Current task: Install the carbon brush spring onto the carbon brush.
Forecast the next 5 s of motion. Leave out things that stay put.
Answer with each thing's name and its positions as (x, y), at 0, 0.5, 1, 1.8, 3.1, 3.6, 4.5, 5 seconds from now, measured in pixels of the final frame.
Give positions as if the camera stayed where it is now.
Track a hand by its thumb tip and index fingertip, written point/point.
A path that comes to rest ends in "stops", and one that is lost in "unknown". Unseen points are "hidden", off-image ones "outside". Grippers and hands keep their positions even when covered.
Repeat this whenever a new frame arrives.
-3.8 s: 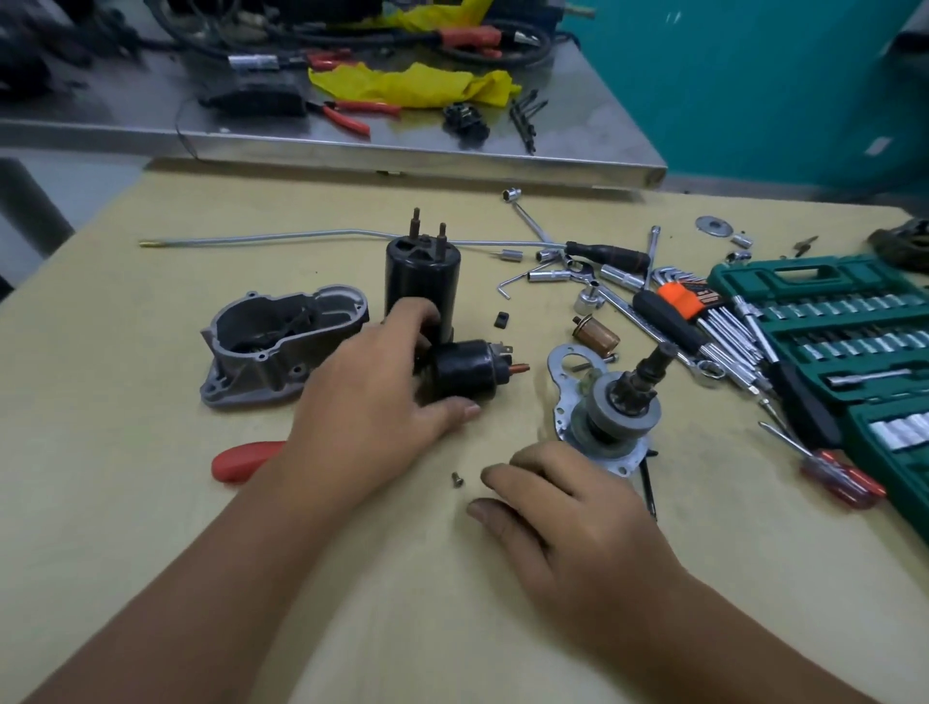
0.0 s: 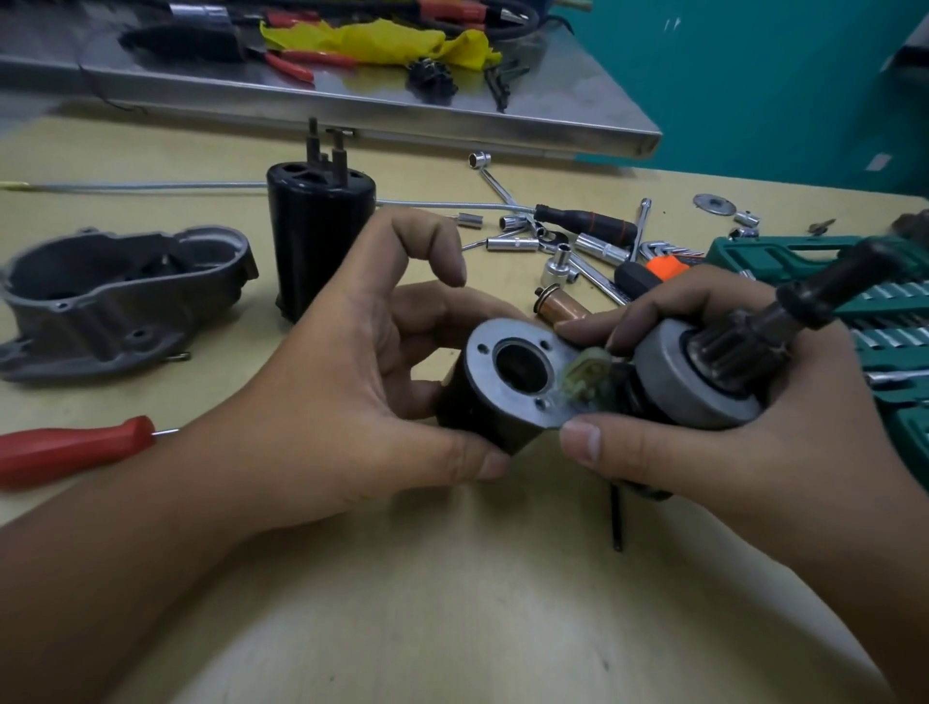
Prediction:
black cylindrical solenoid with copper terminals: hidden hidden (459, 410) (450, 434) stops
starter pinion drive assembly with mounting plate: hidden hidden (670, 403) (624, 358) (617, 363) (622, 360) (628, 356) (629, 352)

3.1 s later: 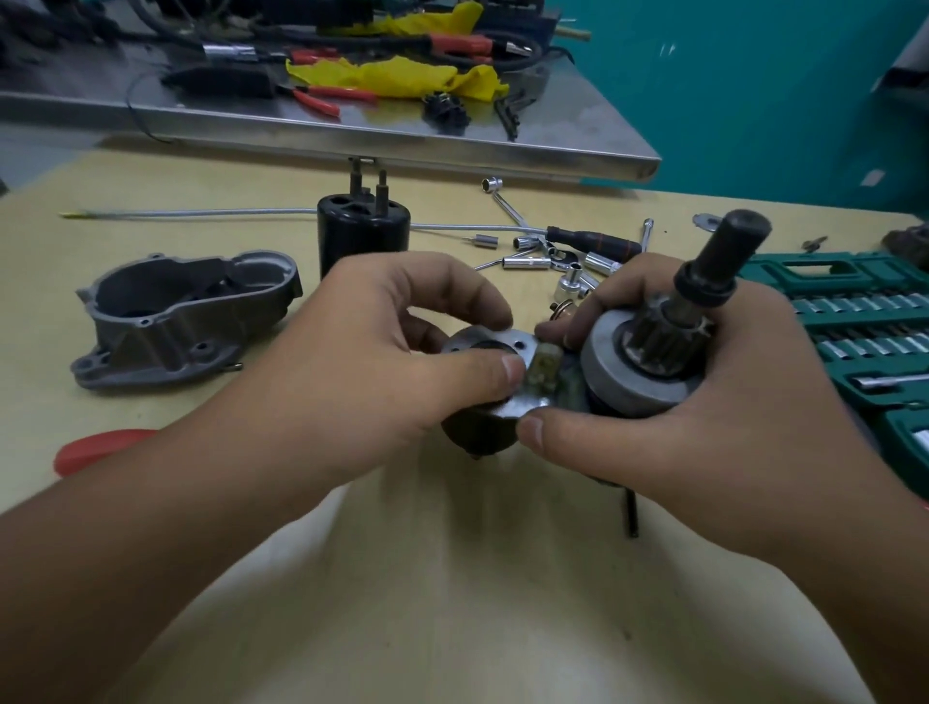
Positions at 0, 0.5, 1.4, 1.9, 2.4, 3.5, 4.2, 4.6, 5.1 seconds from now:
black cylindrical solenoid with copper terminals: (480, 422) (480, 422) (480, 422) (480, 422) (480, 422) (463, 406) (475, 432) (475, 432) (472, 397)
left hand: (527, 373)/(527, 332) (526, 376)/(532, 375) (516, 389)/(539, 377) (521, 399)/(539, 382) (511, 384)/(545, 376) (496, 405)/(505, 350) (504, 383)/(514, 384) (509, 398)/(524, 382) (497, 399)/(516, 342)
right hand: (521, 429)/(555, 347) (528, 426)/(568, 348) (528, 430)/(567, 348) (525, 424)/(572, 343) (530, 426)/(570, 341) (497, 417)/(555, 354) (501, 427)/(557, 352) (498, 427)/(555, 354) (511, 424)/(585, 352)

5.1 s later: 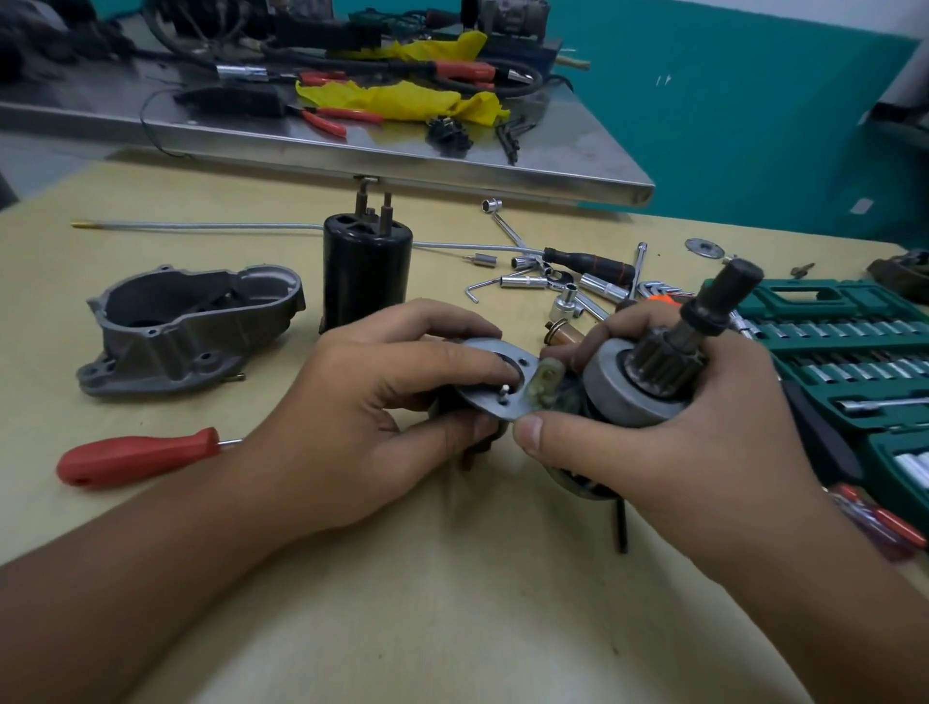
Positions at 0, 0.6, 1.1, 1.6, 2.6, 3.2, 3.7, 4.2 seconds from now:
black cylindrical solenoid with copper terminals: (467, 412) (557, 336) stops
starter pinion drive assembly with mounting plate: (633, 385) (611, 396) (643, 397) (751, 342) (744, 357) (681, 408) (663, 427) (675, 421)
small metal screw: (504, 390) hidden hidden (467, 331) hidden hidden hidden hidden
left hand: (491, 415)/(511, 360) (502, 384)/(515, 394) (423, 318)/(438, 338) (450, 337)/(455, 325) (460, 357)/(455, 353) (546, 399)/(559, 387) (561, 479)/(580, 436) (576, 475)/(572, 403)
right hand: (505, 439)/(576, 371) (510, 434)/(554, 372) (511, 436)/(580, 365) (682, 323)/(709, 311) (656, 362)/(683, 332) (574, 457)/(620, 385) (555, 484)/(599, 407) (551, 467)/(612, 388)

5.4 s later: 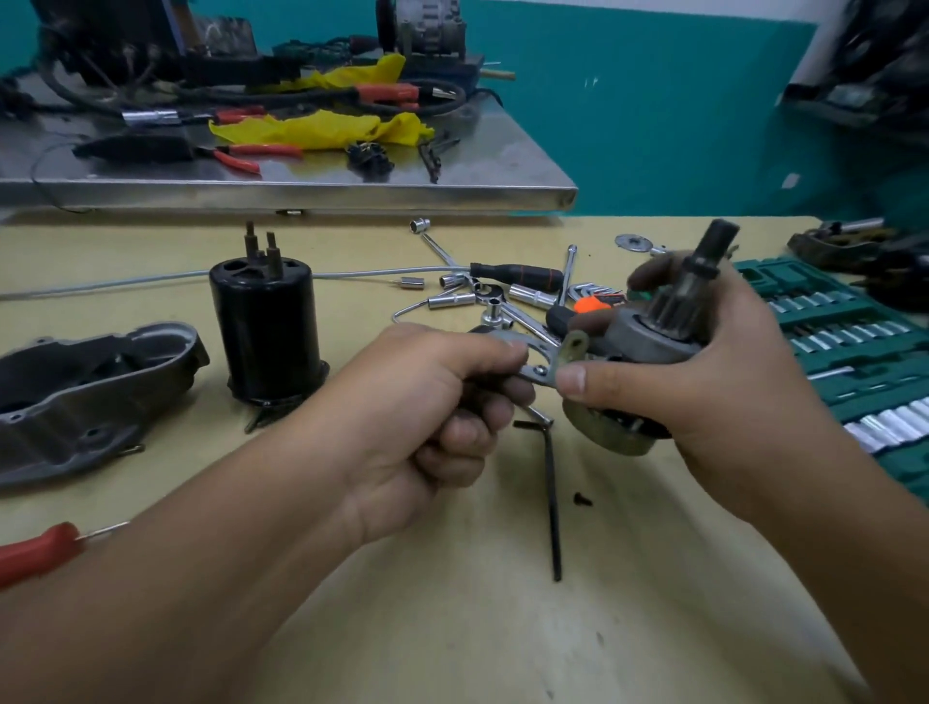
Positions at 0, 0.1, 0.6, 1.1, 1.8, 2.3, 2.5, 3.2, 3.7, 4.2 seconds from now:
black cylindrical solenoid with copper terminals: hidden hidden hidden hidden (483, 367) (483, 375) (470, 366) (463, 357) (451, 355) (453, 352)
starter pinion drive assembly with mounting plate: (646, 344) (646, 334) (591, 391) (537, 323) (604, 338) (583, 357) (581, 371) (621, 361) (604, 362) (612, 365)
left hand: (526, 355)/(523, 395) (527, 342)/(528, 382) (509, 340)/(512, 380) (506, 293)/(520, 365) (554, 413)/(513, 276) (575, 424)/(490, 290) (569, 407)/(467, 286) (536, 402)/(463, 285) (545, 380)/(473, 269) (530, 363)/(473, 264)
right hand: (554, 407)/(626, 283) (559, 362)/(662, 246) (535, 381)/(538, 358) (571, 325)/(560, 328) (591, 311)/(587, 310) (570, 337)/(566, 325) (570, 333)/(564, 320) (554, 364)/(546, 336) (536, 378)/(534, 338) (537, 374)/(534, 336)

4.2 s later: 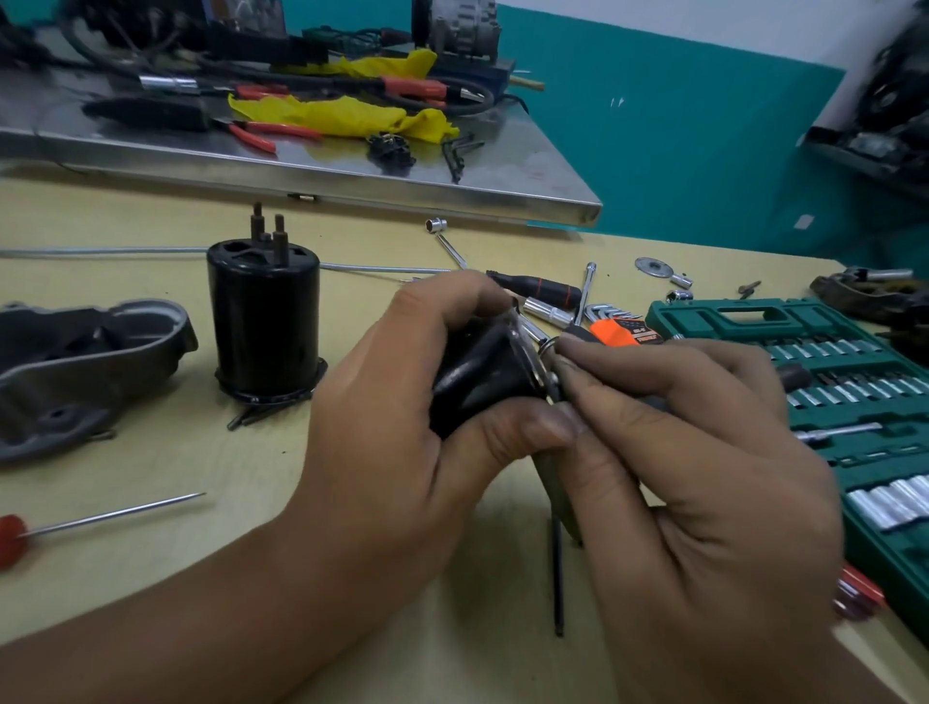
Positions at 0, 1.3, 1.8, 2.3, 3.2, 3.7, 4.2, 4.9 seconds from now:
black cylindrical solenoid with copper terminals: (476, 375) (484, 381) (505, 374) (496, 381) (495, 381) (485, 396) stops
starter pinion drive assembly with mounting plate: (649, 405) (604, 463) (595, 437) (585, 441) (593, 467) (614, 456) (634, 447) (629, 454)
left hand: (572, 402)/(509, 275) (582, 475)/(527, 308) (546, 410)/(529, 307) (546, 416)/(534, 306) (550, 415)/(540, 307) (561, 416)/(545, 318) (529, 406)/(530, 321) (533, 413)/(543, 326)
right hand: (561, 406)/(562, 362) (607, 396)/(592, 352) (606, 390)/(590, 352) (587, 400)/(579, 376) (593, 399)/(577, 371) unknown

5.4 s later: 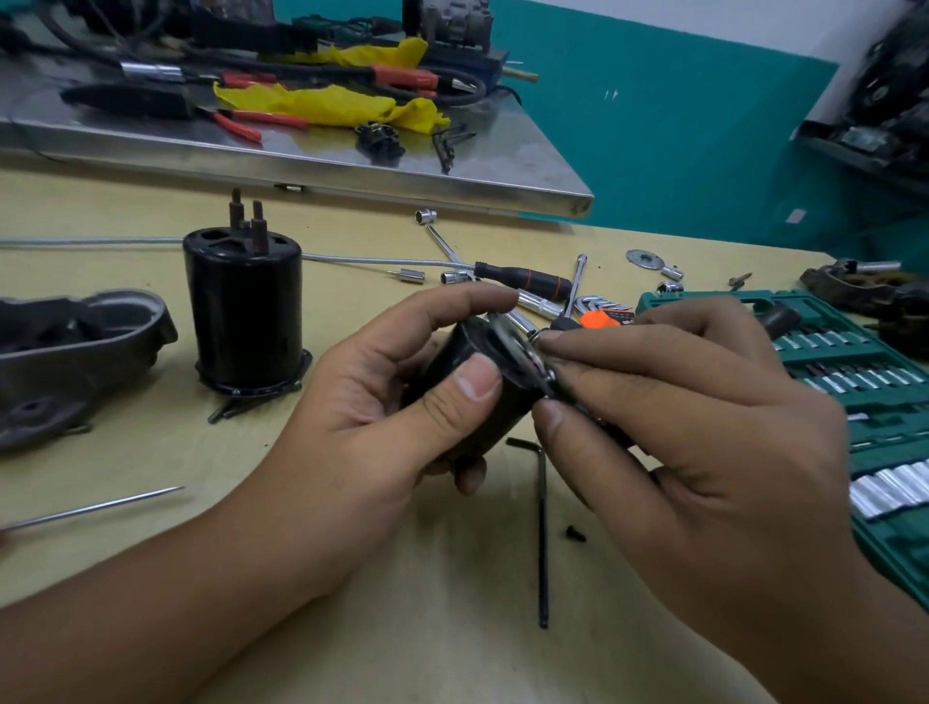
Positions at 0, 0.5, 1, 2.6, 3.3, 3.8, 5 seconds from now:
black cylindrical solenoid with copper terminals: (472, 395) (478, 398) (481, 393) (479, 368) (473, 372) (475, 367) (472, 375)
starter pinion drive assembly with mounting plate: (630, 432) (650, 421) (659, 408) (648, 432) (648, 432) (639, 424) (630, 431)
left hand: (488, 380)/(520, 311) (446, 330)/(498, 325) (461, 323)/(535, 302) (541, 424)/(530, 286) (520, 410)/(513, 294) (514, 397)/(515, 293) (530, 400)/(524, 303)

